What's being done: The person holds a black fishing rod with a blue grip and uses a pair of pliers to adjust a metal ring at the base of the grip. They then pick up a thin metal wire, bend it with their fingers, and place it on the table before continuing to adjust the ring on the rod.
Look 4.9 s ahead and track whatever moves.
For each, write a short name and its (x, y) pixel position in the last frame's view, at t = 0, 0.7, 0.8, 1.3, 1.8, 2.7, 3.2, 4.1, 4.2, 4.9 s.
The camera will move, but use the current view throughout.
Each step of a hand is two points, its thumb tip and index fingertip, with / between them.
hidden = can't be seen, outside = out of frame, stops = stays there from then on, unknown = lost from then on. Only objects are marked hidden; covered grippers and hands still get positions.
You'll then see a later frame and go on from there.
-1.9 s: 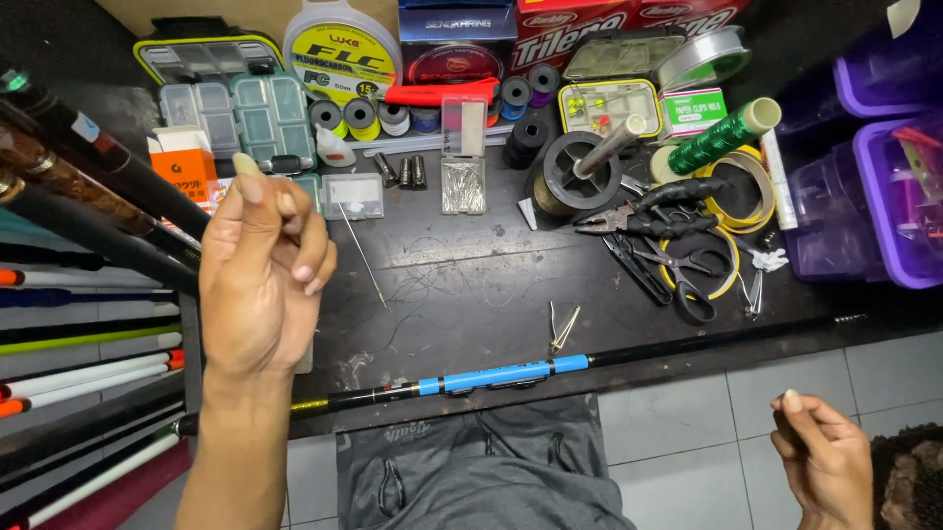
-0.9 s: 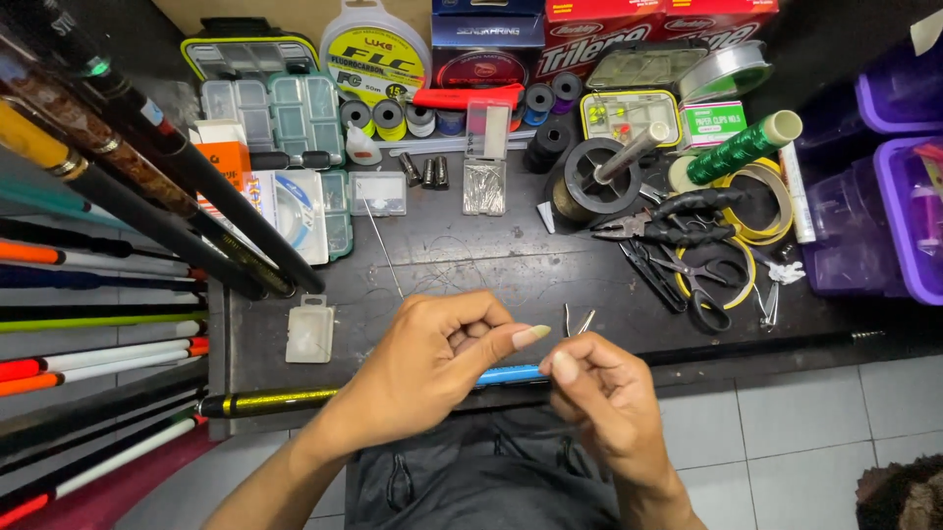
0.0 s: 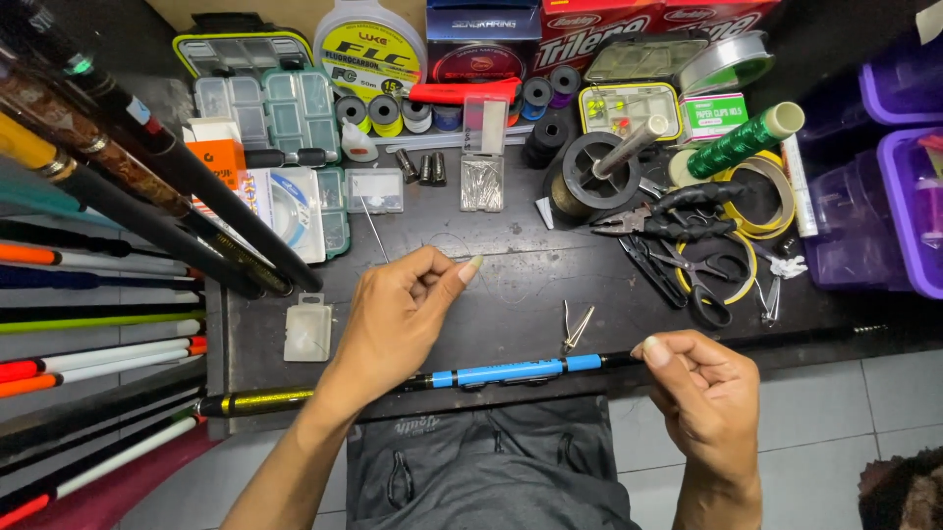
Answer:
black fishing rod with blue grip: (581, 364) (581, 364) (581, 364) (581, 364) (581, 364) (589, 363) (631, 406) (607, 277) (603, 282) (578, 288)
thin black thread: (557, 309) (619, 352) (605, 346) (622, 397) (618, 382) (721, 406) outside (612, 401) (586, 378) (557, 397)
left hand: (476, 272)/(459, 301) (588, 358)/(584, 368) (547, 341)/(550, 348) (616, 399)/(618, 394) (600, 359)/(598, 358) (561, 387)/(541, 364) (590, 435)/(568, 403) (530, 463)/(522, 406) (530, 461)/(522, 407) (530, 427)/(493, 364)
right hand: (653, 348)/(636, 356) (657, 343)/(643, 348) (670, 345)/(654, 349) (676, 402)/(640, 334) (646, 396)/(629, 398) (754, 420)/(738, 417) outside (635, 414)/(630, 393) (607, 388)/(603, 367) (576, 408)/(591, 361)

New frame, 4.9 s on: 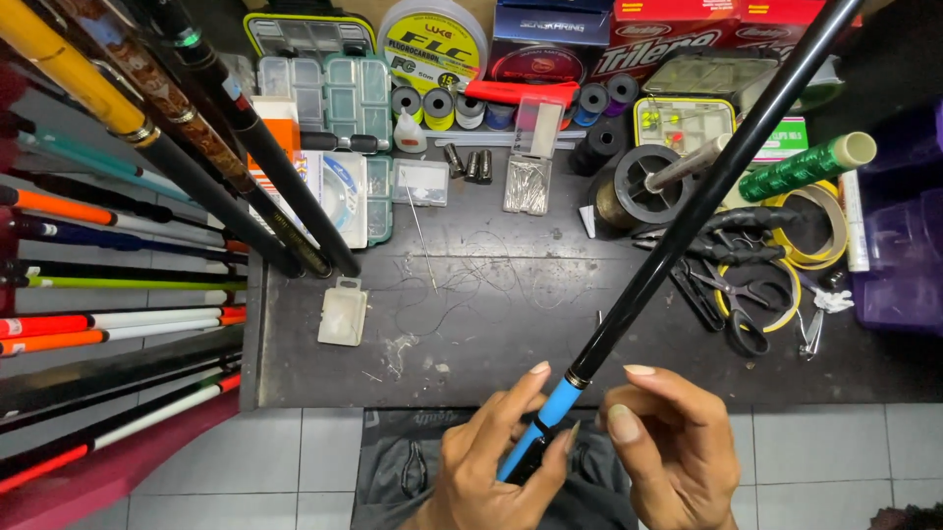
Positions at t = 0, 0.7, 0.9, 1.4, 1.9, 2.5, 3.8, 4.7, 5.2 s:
black fishing rod with blue grip: (631, 302) (635, 315) (638, 313) (661, 309) (687, 317) (707, 317) (706, 285) (706, 297) (685, 270)
thin black thread: (600, 408) (597, 412) (599, 410) (612, 406) (632, 419) (643, 433) (645, 412) (646, 423) (632, 397)
left hand: (570, 435)/(540, 369) (571, 432)/(564, 386) (572, 429)/(569, 385) (585, 434)/(585, 390) (600, 448)/(589, 395) (619, 468)/(605, 417) (608, 433)/(604, 382) (606, 461)/(597, 385) (589, 430)/(579, 357)
right hand: (619, 422)/(638, 376) (618, 427)/(635, 385) (619, 422)/(641, 384) (623, 416)/(628, 405) (646, 431)/(647, 419) (657, 450)/(665, 436) (670, 427)/(673, 415) (669, 438)/(669, 430) (655, 407)/(654, 404)

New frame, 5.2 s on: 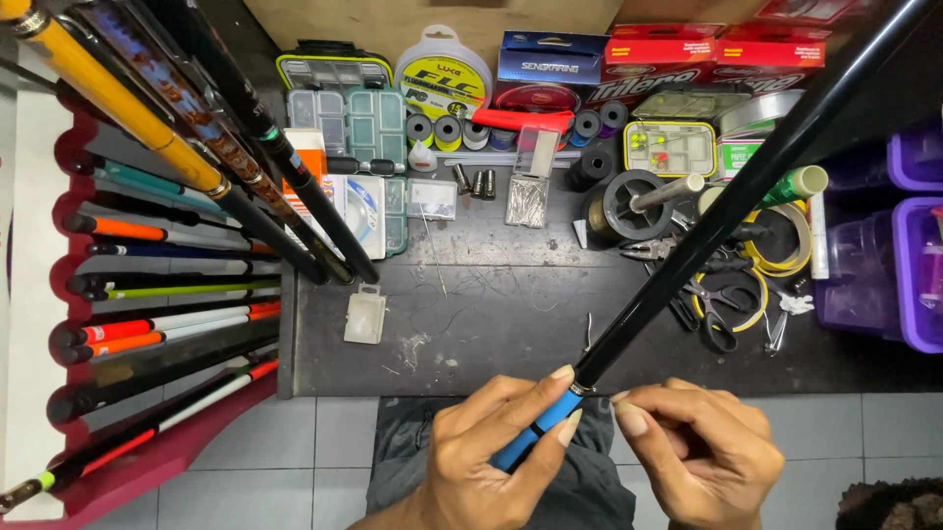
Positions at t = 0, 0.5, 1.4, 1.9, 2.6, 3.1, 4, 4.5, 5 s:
black fishing rod with blue grip: (642, 309) (654, 313) (677, 334) (656, 319) (633, 323) (632, 327) (637, 334) (630, 310) (622, 303)
thin black thread: (606, 396) (610, 394) (625, 409) (612, 406) (594, 404) (596, 397) (592, 418) (582, 388) (577, 378)
left hand: (571, 421)/(565, 370) (577, 427)/(575, 368) (588, 434)/(593, 397) (581, 432)/(581, 373) (542, 430)/(573, 378) (547, 432)/(573, 382) (535, 429)/(577, 401) (545, 398)/(596, 382) (564, 407)/(549, 364)
right hand: (622, 404)/(622, 402) (624, 400)/(626, 395) (637, 411)/(636, 421) (629, 421)/(627, 417) (609, 408)/(610, 405) (623, 412)/(617, 366) (602, 420)/(577, 373) (583, 384)/(567, 350) (584, 376)/(585, 371)

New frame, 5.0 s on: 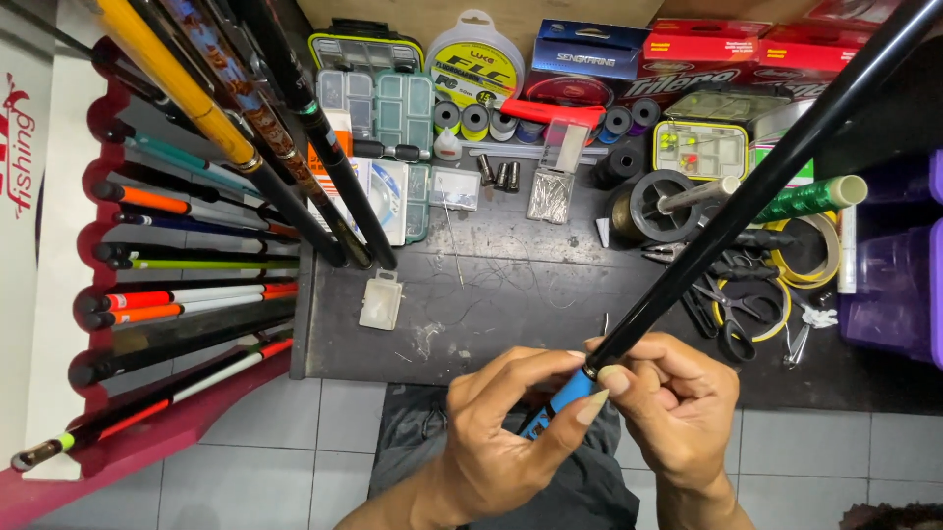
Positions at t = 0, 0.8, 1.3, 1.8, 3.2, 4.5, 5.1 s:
black fishing rod with blue grip: (656, 300) (644, 300) (632, 293) (630, 296) (634, 304) (640, 330) (646, 311)
thin black thread: (601, 374) (597, 377) (597, 392) (597, 398) (595, 390) (590, 410) (595, 387)
left hand: (594, 401)/(579, 357) (566, 371)/(569, 364) (559, 370)/(559, 360) (559, 374)/(560, 364) (557, 370)/(555, 374) (571, 371)/(597, 385) (570, 404)/(558, 359)
right hand: (609, 373)/(609, 368) (603, 373)/(600, 350) (615, 403)/(618, 406) (612, 413)/(617, 412) (611, 396)/(610, 400) (598, 407)/(590, 355) (601, 380)/(590, 349)

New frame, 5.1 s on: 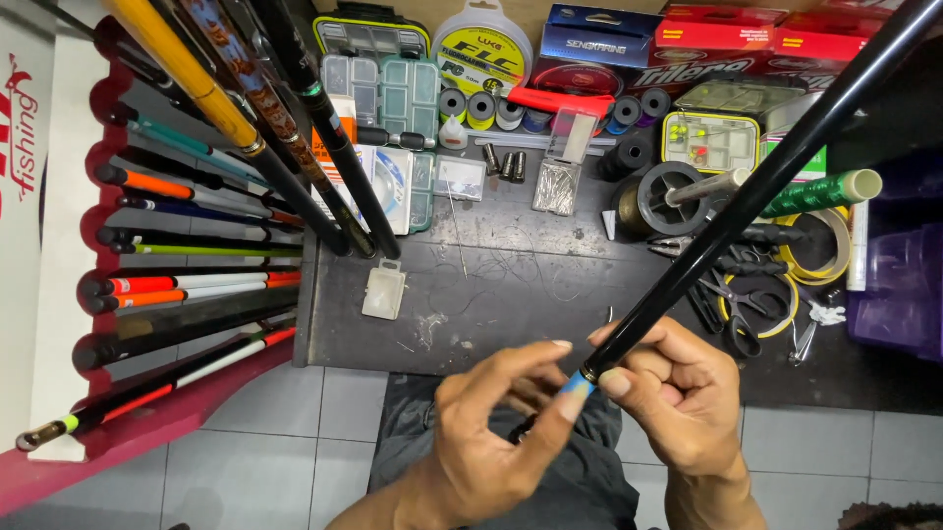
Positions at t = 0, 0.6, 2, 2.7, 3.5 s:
black fishing rod with blue grip: (654, 302) (647, 293) (631, 304) (639, 307) (643, 313)
thin black thread: (600, 378) (609, 372) (615, 394) stops
left hand: (575, 394)/(564, 349) (584, 399)/(572, 349) (561, 415)/(570, 366) (576, 439)/(579, 372) (573, 421)/(590, 398)
right hand: (606, 371)/(596, 340) (645, 388)/(627, 367) (638, 400)/(638, 412) stops

